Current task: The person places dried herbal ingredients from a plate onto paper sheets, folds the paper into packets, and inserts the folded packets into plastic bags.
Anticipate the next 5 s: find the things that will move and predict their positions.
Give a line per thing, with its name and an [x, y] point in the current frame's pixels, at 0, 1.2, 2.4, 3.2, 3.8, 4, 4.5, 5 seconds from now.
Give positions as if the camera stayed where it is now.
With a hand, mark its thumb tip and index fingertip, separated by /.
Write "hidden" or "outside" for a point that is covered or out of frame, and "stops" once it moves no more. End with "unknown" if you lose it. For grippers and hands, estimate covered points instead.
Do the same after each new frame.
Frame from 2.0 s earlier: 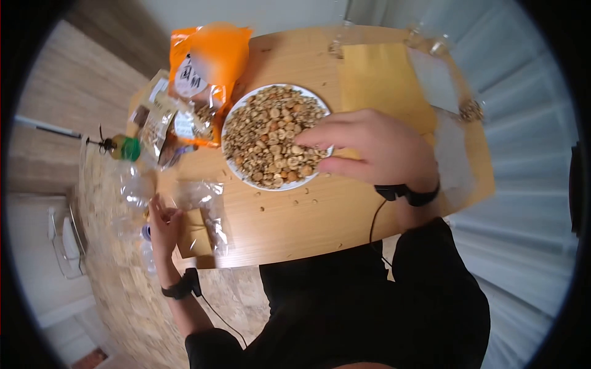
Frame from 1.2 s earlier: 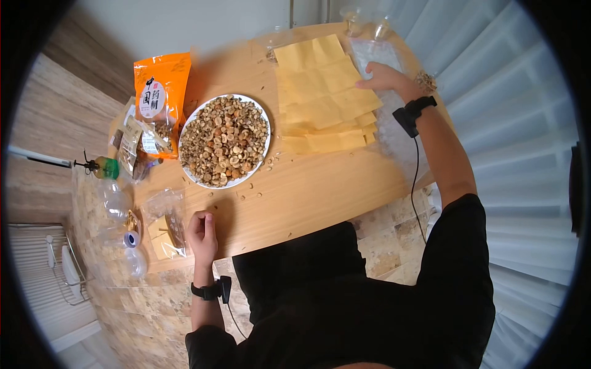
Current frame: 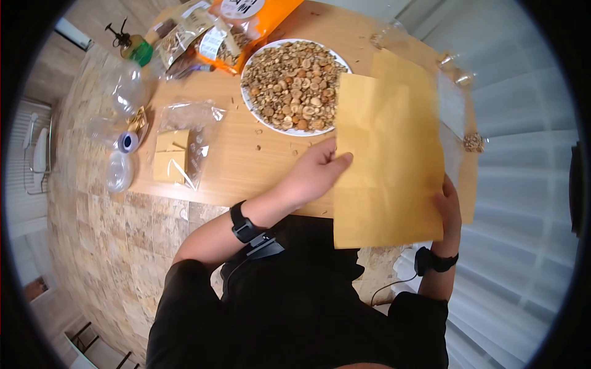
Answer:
yellow paper sheet: [388, 164] [370, 119] [353, 115] [355, 110] [359, 107] [362, 106] stops
left hand: [349, 155]/[355, 148] [302, 36]/[304, 44] [310, 51]/[309, 46] [281, 68]/[279, 61] [279, 91]/[279, 81] [279, 85]/[281, 76] [291, 80]/[300, 71] [293, 85]/[304, 77]
right hand: [434, 190]/[426, 170] [416, 98]/[394, 86] [399, 98]/[382, 92] [399, 95]/[379, 90] [404, 92]/[384, 87] [402, 91]/[382, 86] [405, 94]/[387, 89] [411, 95]/[396, 88]

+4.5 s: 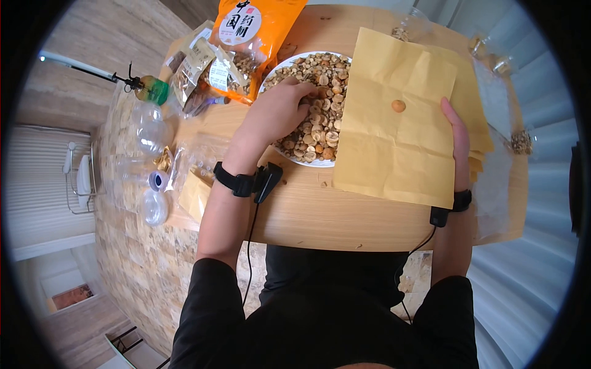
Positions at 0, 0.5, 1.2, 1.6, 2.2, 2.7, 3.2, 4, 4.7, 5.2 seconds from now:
yellow paper sheet: [397, 120] [400, 120] [398, 122] [388, 130] [411, 115] [398, 123] [387, 133] [391, 125] [387, 131] [384, 134]
left hand: [306, 105]/[314, 92] [308, 111]/[320, 98] [316, 99]/[316, 92] [371, 115]/[368, 108] [326, 101]/[335, 87] [322, 98]/[322, 90] [380, 121]/[382, 113] [309, 86]/[309, 77] [363, 95]/[360, 83] [322, 87]/[318, 69]
right hand: [440, 100]/[419, 96] [447, 101]/[429, 93] [445, 100]/[426, 92] [436, 100]/[416, 94] [462, 103]/[438, 93] [450, 100]/[431, 92] [433, 102]/[412, 102] [441, 99]/[419, 94] [436, 101]/[413, 100] [435, 104]/[408, 102]

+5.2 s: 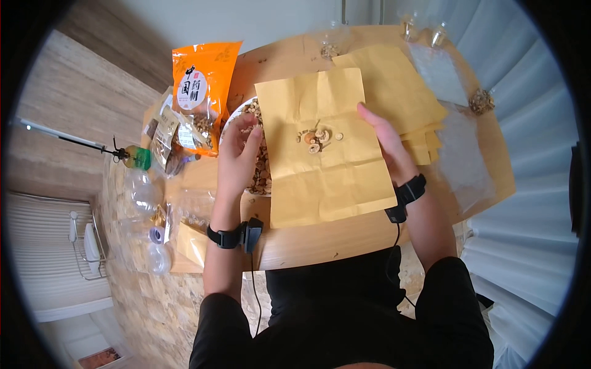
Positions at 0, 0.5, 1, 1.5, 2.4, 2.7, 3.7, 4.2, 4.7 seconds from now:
yellow paper sheet: [323, 149] [317, 163] [311, 184] [304, 177] [305, 135] [299, 144] [276, 148] [301, 173] [307, 180]
left hand: [256, 129]/[251, 115] [257, 146]/[259, 134] [246, 146]/[254, 140] [254, 146]/[252, 136] [265, 168]/[262, 140] [258, 146]/[252, 135] [249, 144]/[243, 126] [275, 174]/[286, 151] [284, 166]/[292, 153]
right hand: [359, 105]/[338, 113] [345, 117]/[328, 123] [344, 125]/[320, 123] [341, 129]/[327, 131] [350, 126]/[336, 124] [350, 121]/[322, 129] [318, 152]/[302, 142] [312, 161]/[301, 160] [311, 157]/[305, 163]

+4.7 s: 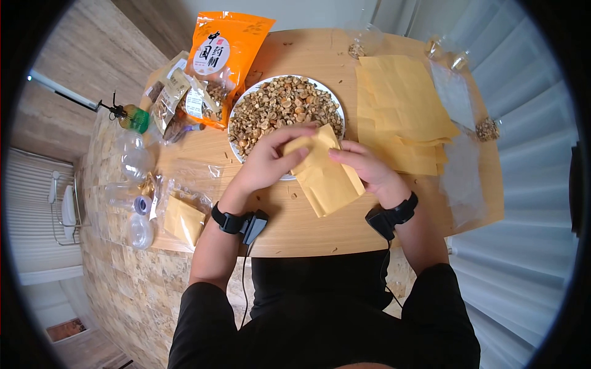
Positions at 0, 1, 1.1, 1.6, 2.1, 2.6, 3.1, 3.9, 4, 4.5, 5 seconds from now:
yellow paper sheet: [324, 169] [324, 143] [323, 141] [320, 143] [317, 145] [306, 135] [301, 129] [308, 128] [310, 130] [314, 140] [315, 158]
left hand: [305, 150]/[316, 139] [309, 162]/[319, 150] [305, 152]/[313, 140] [303, 145]/[302, 137] [295, 135]/[291, 144] [288, 130]/[281, 143] [283, 125]/[277, 138] [283, 125]/[279, 136] [284, 126]/[280, 137] [294, 132]/[292, 121] [298, 141]/[298, 121]
right hand: [331, 147]/[321, 152] [338, 135]/[326, 130] [336, 141]/[323, 133] [326, 152]/[314, 139] [323, 164]/[310, 150] [316, 161]/[327, 121] [322, 152]/[327, 147] [334, 142]/[336, 146] [333, 141]/[331, 136] [335, 136]/[327, 124] [318, 164]/[312, 160]

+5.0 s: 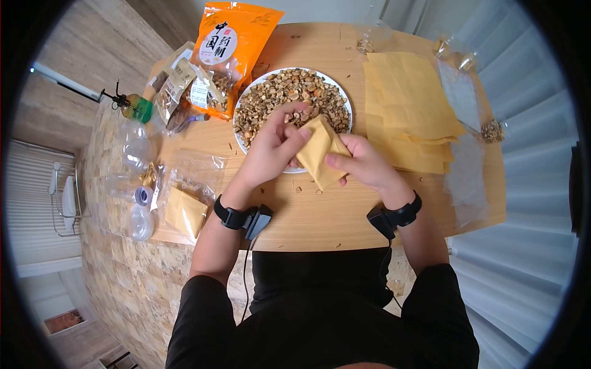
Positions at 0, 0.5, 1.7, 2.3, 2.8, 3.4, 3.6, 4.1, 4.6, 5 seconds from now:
yellow paper sheet: [322, 151] [330, 128] [315, 146] [310, 145] [301, 138] [300, 141] [304, 158] [351, 225] [341, 224] [298, 246]
clear printed plastic bag: hidden hidden hidden [487, 192] [466, 174] [508, 161] [534, 134] [417, 121] [398, 173] [336, 234]
left hand: [306, 133]/[306, 113] [314, 138]/[309, 156] [295, 124]/[299, 149] [298, 123]/[303, 118] [292, 117]/[298, 112] [291, 120]/[296, 114] [293, 137]/[304, 128] [351, 208]/[372, 187] [340, 214]/[342, 210] [304, 235]/[305, 223]
right hand: [325, 158]/[319, 154] [337, 135]/[327, 135] [324, 163]/[317, 160] [336, 169]/[332, 175] [479, 154]/[490, 151] [535, 153]/[528, 150] [556, 162]/[546, 155] [488, 162]/[475, 151] [443, 224]/[434, 217] [425, 201]/[432, 166]

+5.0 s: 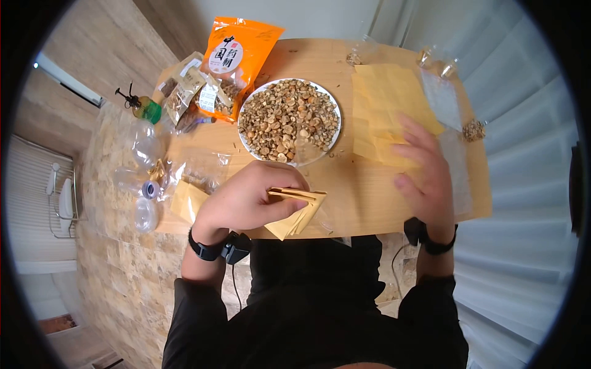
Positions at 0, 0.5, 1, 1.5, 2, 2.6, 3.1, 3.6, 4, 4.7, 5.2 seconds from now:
yellow paper sheet: [295, 210] [293, 184] [289, 160] [284, 98] [282, 101] [281, 92] [279, 82] [307, 68] [301, 85] [304, 77] [300, 79]
clear printed plastic bag: [325, 189] [326, 143] [330, 113] [330, 75] [323, 78] [328, 76] [323, 90] [308, 98] [322, 103] [325, 103] [319, 106]
left hand: [300, 200]/[301, 192] [288, 187]/[295, 178] [285, 168]/[292, 168] [283, 93]/[279, 90] [284, 93]/[276, 90] [285, 86]/[273, 89] [285, 76]/[277, 76] [300, 68]/[295, 57] [309, 80]/[300, 54] [302, 66]/[291, 45] [294, 66]/[282, 48]
right hand: [398, 172]/[399, 141] [338, 133]/[315, 67] [343, 107]/[334, 94] [366, 72]/[357, 61] [356, 88]/[350, 73] [367, 83]/[360, 71] [352, 90]/[359, 84] [336, 118]/[340, 115] [343, 94]/[348, 87] [335, 82]/[338, 68] [333, 80]/[335, 46]

